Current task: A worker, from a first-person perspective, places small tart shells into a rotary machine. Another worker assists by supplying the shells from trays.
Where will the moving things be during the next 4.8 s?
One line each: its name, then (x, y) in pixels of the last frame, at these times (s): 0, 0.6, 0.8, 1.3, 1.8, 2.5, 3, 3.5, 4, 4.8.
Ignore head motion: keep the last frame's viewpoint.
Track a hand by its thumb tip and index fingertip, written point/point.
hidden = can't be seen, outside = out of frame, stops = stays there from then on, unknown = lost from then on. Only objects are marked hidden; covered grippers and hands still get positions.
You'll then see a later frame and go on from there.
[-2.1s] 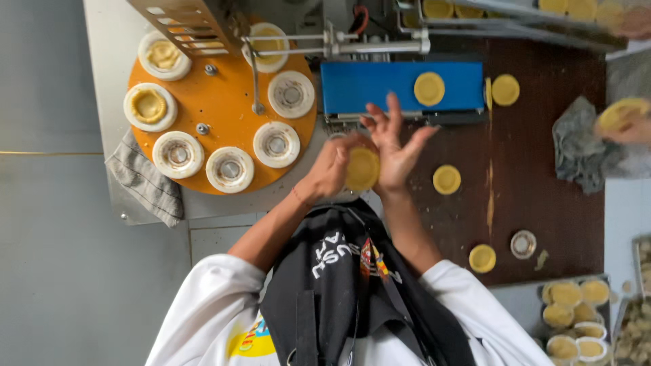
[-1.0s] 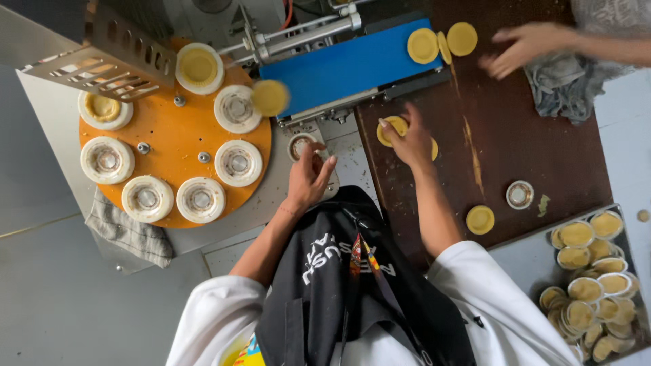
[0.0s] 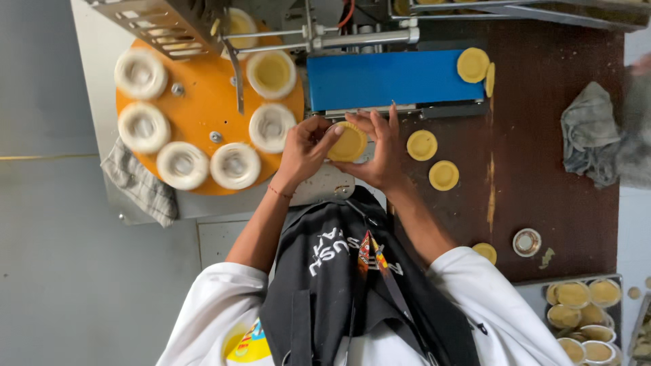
yellow tart shell: (346, 142) (297, 159) (235, 166) (199, 176) (122, 166) stops
yellow tart shell: (271, 71) (271, 71) (271, 71) (358, 122) (285, 170) (318, 173) (332, 164) (347, 167) (467, 164) (490, 160)
yellow tart shell: (202, 62) (202, 62) (202, 62) (202, 62) (202, 62) (202, 62) (202, 62) (202, 62) (202, 62) (496, 79)
left hand: (342, 133)/(337, 138) (288, 153)/(296, 152) (226, 164)/(233, 170) (222, 164)/(191, 152) (295, 170)/(311, 128) (304, 162)/(354, 148) (312, 157)/(355, 143) (330, 158)/(364, 145) (340, 155)/(346, 151) (339, 169)/(332, 167)
right hand: (329, 166)/(374, 114) (363, 112)/(424, 69) (374, 107)/(426, 71) (379, 116)/(430, 84) (308, 196)/(345, 115) (397, 136)/(363, 108) (410, 145)/(374, 111) (411, 151)/(382, 121) (480, 142)/(479, 147) (432, 102)/(491, 86)

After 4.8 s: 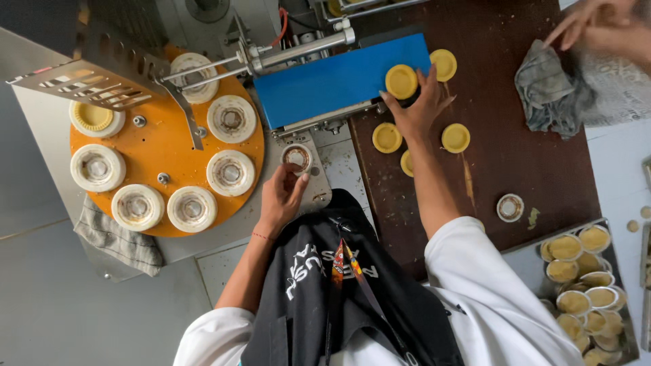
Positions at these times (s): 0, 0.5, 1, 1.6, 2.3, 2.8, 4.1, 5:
yellow tart shell: (401, 81) (285, 170) (274, 178) (283, 177) (300, 175) (313, 159) (386, 175) (420, 208)
left hand: (307, 181)/(300, 181) (294, 166)/(291, 121) (230, 171)/(252, 144) (240, 162)/(249, 130) (285, 197)/(298, 147) (271, 138)/(288, 134) (328, 197)/(320, 185) (399, 338)/(401, 320)
right hand: (383, 96)/(435, 68) (297, 199)/(315, 117) (352, 146)/(307, 125) (352, 146)/(311, 125) (357, 150)/(321, 126) (368, 146)/(329, 123) (397, 179)/(378, 186) (480, 315)/(518, 318)

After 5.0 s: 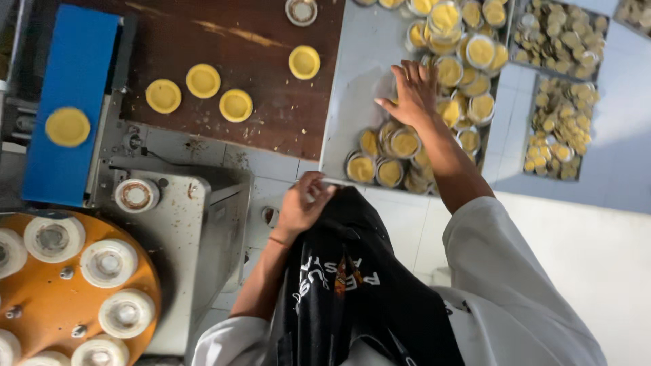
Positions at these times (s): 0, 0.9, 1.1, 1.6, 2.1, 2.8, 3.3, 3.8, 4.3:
metal tart tin with dough: (360, 168) (366, 130) (365, 131) (370, 134) (268, 211) outside outside stops
stack of dough-filled tart tins: hidden hidden hidden (437, 33) (348, 114) (133, 332) (90, 365) (78, 311) (73, 300)
left hand: (332, 196)/(324, 184) (374, 144)/(347, 127) (379, 145)/(353, 122) (378, 147)/(365, 116) (280, 204)/(272, 190) outside outside (115, 350)/outside (114, 346)/(78, 365)
right hand: (376, 104)/(393, 69) (429, 36)/outside (419, 41)/outside (420, 39)/outside (365, 101)/(347, 89) (149, 348)/(120, 324) outside (91, 330)/(78, 319) (70, 312)/(61, 298)

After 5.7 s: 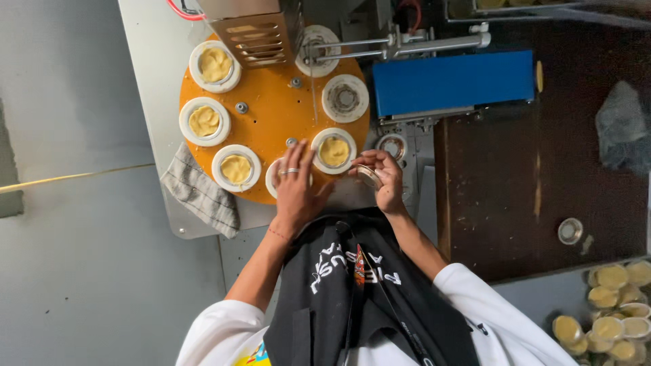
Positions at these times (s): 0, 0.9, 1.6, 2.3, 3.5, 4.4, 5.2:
stack of dough-filled tart tins: (368, 176) (351, 101) hidden hidden hidden hidden hidden
stack of dough-filled tart tins: hidden hidden hidden (554, 322) (617, 286) (471, 267) (318, 174)
left hand: (333, 190)/(316, 155) (304, 192)/(285, 175) (408, 217)/(412, 188) (494, 294)/(503, 270) (476, 287)/(478, 264) (464, 291)/(457, 249) (308, 224)/(288, 193)
right hand: (381, 174)/(367, 159) (340, 126)/(374, 91) (496, 299)/(523, 309) (543, 331)/(571, 325) (585, 289)/(640, 283) (463, 280)/(471, 251) (317, 185)/(310, 158)

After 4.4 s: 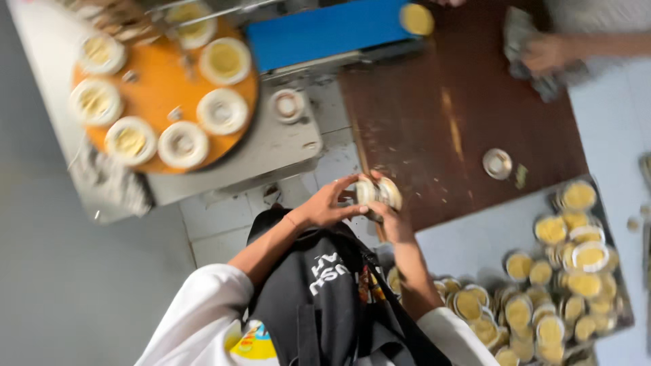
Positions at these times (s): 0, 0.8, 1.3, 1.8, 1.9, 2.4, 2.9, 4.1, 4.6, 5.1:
stack of dough-filled tart tins: (376, 193) (212, 129) (205, 125) (254, 85) (271, 88) (239, 118) (281, 103) (291, 108) (274, 99) (250, 49)
left hand: (369, 216)/(365, 181) (209, 178)/(183, 150) (198, 167)/(168, 140) (217, 147)/(181, 122) (233, 148)/(197, 113) (250, 134)/(226, 114) (201, 110)/(205, 97) (258, 120)/(259, 104) (245, 130)/(223, 104) (254, 75)/(253, 55)
right hand: (368, 206)/(375, 178) (218, 143)/(196, 112) (192, 138)/(199, 106) (238, 92)/(256, 68) (268, 90)/(281, 66) (258, 92)/(237, 106) (293, 88)/(286, 87) (297, 90)/(282, 98) (285, 84)/(270, 83) (302, 49)/(346, 7)

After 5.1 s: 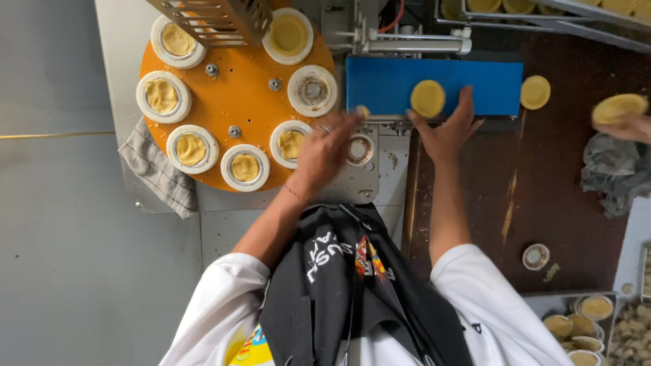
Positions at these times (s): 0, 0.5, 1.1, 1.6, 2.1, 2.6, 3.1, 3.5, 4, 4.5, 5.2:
yellow tart shell: (427, 98) (434, 100) (334, 161) (339, 168) (355, 164) (436, 171) (467, 168) stops
yellow tart shell: hidden hidden hidden (292, 32) (292, 32) (292, 32) (292, 32) (443, 83) (342, 155) (343, 142) (356, 174)
stack of dough-filled tart tins: (361, 112) (310, 90) hidden hidden hidden hidden hidden hidden hidden hidden hidden
left hand: (355, 138)/(363, 121) (345, 125)/(323, 95) (309, 158)/(354, 142) (325, 169)/(356, 152) (348, 169)/(371, 145) (388, 179)/(386, 164) (359, 173)/(351, 159) (356, 166)/(349, 158) (334, 175)/(344, 128) (292, 168)/(306, 109) (338, 168)/(376, 157)
right hand: (408, 115)/(472, 87) (416, 111)/(469, 92) (385, 132)/(369, 93) (400, 140)/(371, 106) (407, 158)/(386, 126) (446, 171)/(454, 163) (431, 128)/(495, 104) (422, 97)/(480, 74) (342, 202)/(388, 124) (393, 145)/(370, 110) (425, 163)/(394, 122)

